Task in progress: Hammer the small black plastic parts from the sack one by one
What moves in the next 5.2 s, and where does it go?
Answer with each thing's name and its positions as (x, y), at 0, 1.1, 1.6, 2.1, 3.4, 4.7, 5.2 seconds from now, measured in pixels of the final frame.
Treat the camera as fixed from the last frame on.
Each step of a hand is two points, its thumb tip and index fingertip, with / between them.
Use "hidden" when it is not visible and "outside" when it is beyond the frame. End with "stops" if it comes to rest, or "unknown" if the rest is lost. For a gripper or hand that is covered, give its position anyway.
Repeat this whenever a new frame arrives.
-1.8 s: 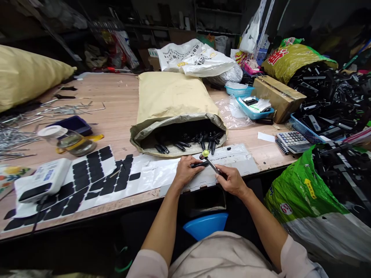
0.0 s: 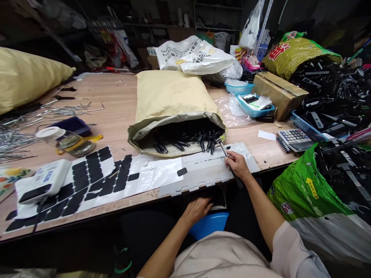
small hammer with yellow tip: (227, 155) (226, 156) (226, 157) (215, 171) (228, 156) (218, 163) (213, 165)
small black plastic part: hidden (183, 150) (201, 164) (198, 164) (209, 203) hidden hidden
small black plastic part: hidden (178, 149) (178, 149) (178, 149) (178, 149) (198, 162) (198, 162)
left hand: (211, 205)/(214, 201) (184, 152)/(183, 151) (202, 166)/(202, 162) (202, 166)/(202, 163) (211, 203)/(210, 201) (199, 165)/(199, 161) (200, 165)/(199, 161)
right hand: (224, 158)/(222, 153) (225, 158)/(221, 152) (225, 160)/(221, 153) (217, 178)/(211, 170) (226, 160)/(222, 153) (221, 170)/(215, 162) (217, 172)/(210, 164)

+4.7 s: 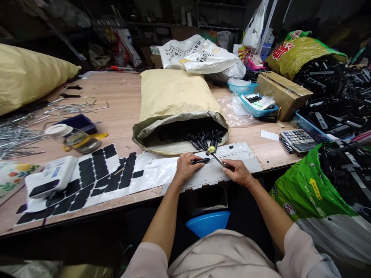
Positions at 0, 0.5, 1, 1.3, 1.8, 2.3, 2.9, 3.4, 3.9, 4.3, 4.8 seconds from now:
small hammer with yellow tip: (221, 162) (216, 164) (226, 157) (229, 157) (229, 157) (229, 157) (228, 157) (217, 167) (221, 164) (233, 155) (233, 156)
small black plastic part: (201, 161) (201, 160) (202, 161) (198, 169) hidden hidden hidden hidden hidden hidden hidden
left hand: (202, 163)/(202, 159) (203, 163)/(202, 160) (203, 163)/(202, 160) (201, 170)/(200, 167) (212, 204)/(213, 198) (195, 145)/(194, 150) (203, 163)/(202, 159) (204, 163)/(202, 162) (204, 164)/(203, 160) (200, 163)/(200, 159) (211, 200)/(211, 195)
right hand: (224, 169)/(218, 161) (220, 171)/(213, 162) (226, 162)/(222, 154) (228, 159)/(224, 153) (227, 160)/(223, 153) (227, 160)/(223, 154) (227, 162)/(222, 154) (220, 173)/(212, 165) (225, 171)/(218, 164) (233, 158)/(227, 152) (232, 159)/(226, 153)

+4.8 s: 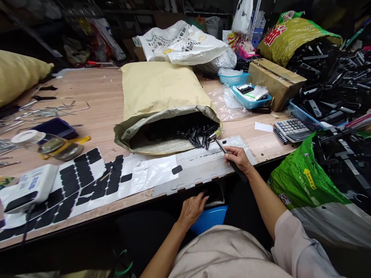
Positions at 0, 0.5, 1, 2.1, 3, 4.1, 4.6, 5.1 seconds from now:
small hammer with yellow tip: (225, 152) (224, 152) (224, 151) (213, 160) (223, 153) (223, 152) (209, 163) (212, 160)
small black plastic part: hidden hidden hidden hidden hidden (194, 147) (191, 159) (195, 159)
left hand: (206, 198)/(207, 193) (192, 145)/(191, 147) (191, 156)/(190, 152) (194, 161)/(193, 157) (208, 197)/(209, 198) (195, 151)/(192, 150) (196, 161)/(193, 160) (196, 161)/(195, 157)
right hand: (224, 155)/(218, 149) (224, 155)/(219, 149) (224, 156)/(218, 149) (217, 166)/(210, 159) (222, 156)/(217, 150) (222, 156)/(216, 149) (213, 169)/(205, 161) (216, 166)/(207, 159)

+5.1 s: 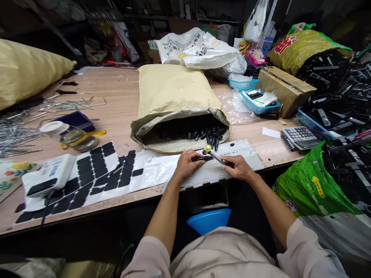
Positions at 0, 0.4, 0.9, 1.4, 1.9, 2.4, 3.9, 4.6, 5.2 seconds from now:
small hammer with yellow tip: (220, 161) (230, 155) (234, 154) (233, 154) (233, 153) (225, 159) (233, 154) (238, 152) (236, 153)
small black plastic part: (203, 158) (204, 159) (220, 202) hidden hidden hidden hidden hidden hidden
small black plastic part: hidden hidden hidden hidden (204, 139) (203, 157) (216, 201) hidden hidden
left hand: (204, 161)/(203, 157) (204, 161)/(202, 158) (216, 205)/(218, 199) (218, 174)/(218, 178) (206, 144)/(202, 146) (203, 159)/(203, 155) (216, 203)/(216, 202) (213, 152)/(214, 155) (206, 152)/(205, 150)
right hand: (224, 167)/(216, 160) (229, 159)/(224, 152) (232, 156)/(227, 150) (231, 157)/(226, 151) (232, 156)/(227, 150) (226, 164)/(219, 157) (231, 156)/(226, 150) (237, 152)/(232, 147) (235, 153)/(230, 148)

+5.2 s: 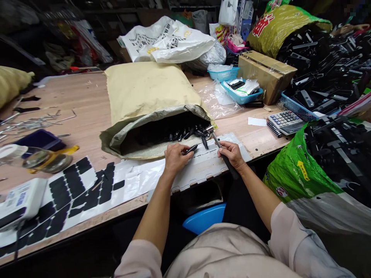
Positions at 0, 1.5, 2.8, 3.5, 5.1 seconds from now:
small hammer with yellow tip: (221, 149) (220, 149) (222, 148) (206, 160) (217, 152)
small black plastic part: (191, 149) (186, 159) hidden hidden hidden
small black plastic part: (205, 142) (205, 142) (204, 139) (187, 160) hidden
left hand: (192, 152)/(191, 150) (188, 159)/(187, 157) (208, 138)/(203, 143) (189, 162)/(188, 158) (207, 198)/(205, 198)
right hand: (219, 149)/(214, 144) (219, 151)/(214, 145) (221, 148)/(216, 143) (207, 165)/(200, 159) (216, 154)/(209, 148)

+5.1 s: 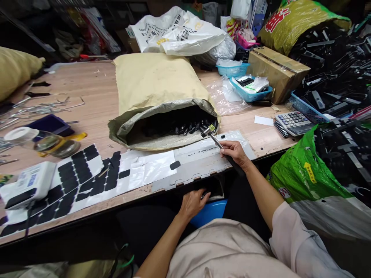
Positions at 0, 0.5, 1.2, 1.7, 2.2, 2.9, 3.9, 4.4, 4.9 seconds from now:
small hammer with yellow tip: (222, 148) (224, 146) (222, 148) (206, 158) (211, 157) (224, 148) (222, 146) (222, 149) (205, 160)
small black plastic part: hidden hidden (195, 154) (188, 155) (191, 155) (210, 199) hidden hidden hidden
small black plastic part: hidden hidden hidden hidden hidden hidden hidden (195, 153) (187, 156)
left hand: (208, 193)/(206, 194) (185, 138)/(185, 143) (192, 155)/(191, 151) (194, 157)/(191, 156) (194, 157)/(192, 153) (207, 201)/(207, 196) (200, 124)/(195, 126) (193, 156)/(190, 153) (193, 158)/(191, 157)
right hand: (221, 150)/(215, 144) (223, 147)/(218, 142) (220, 151)/(215, 144) (211, 164)/(202, 157) (215, 162)/(207, 156) (222, 150)/(216, 144) (222, 148)/(217, 143) (219, 152)/(214, 145) (209, 165)/(200, 159)

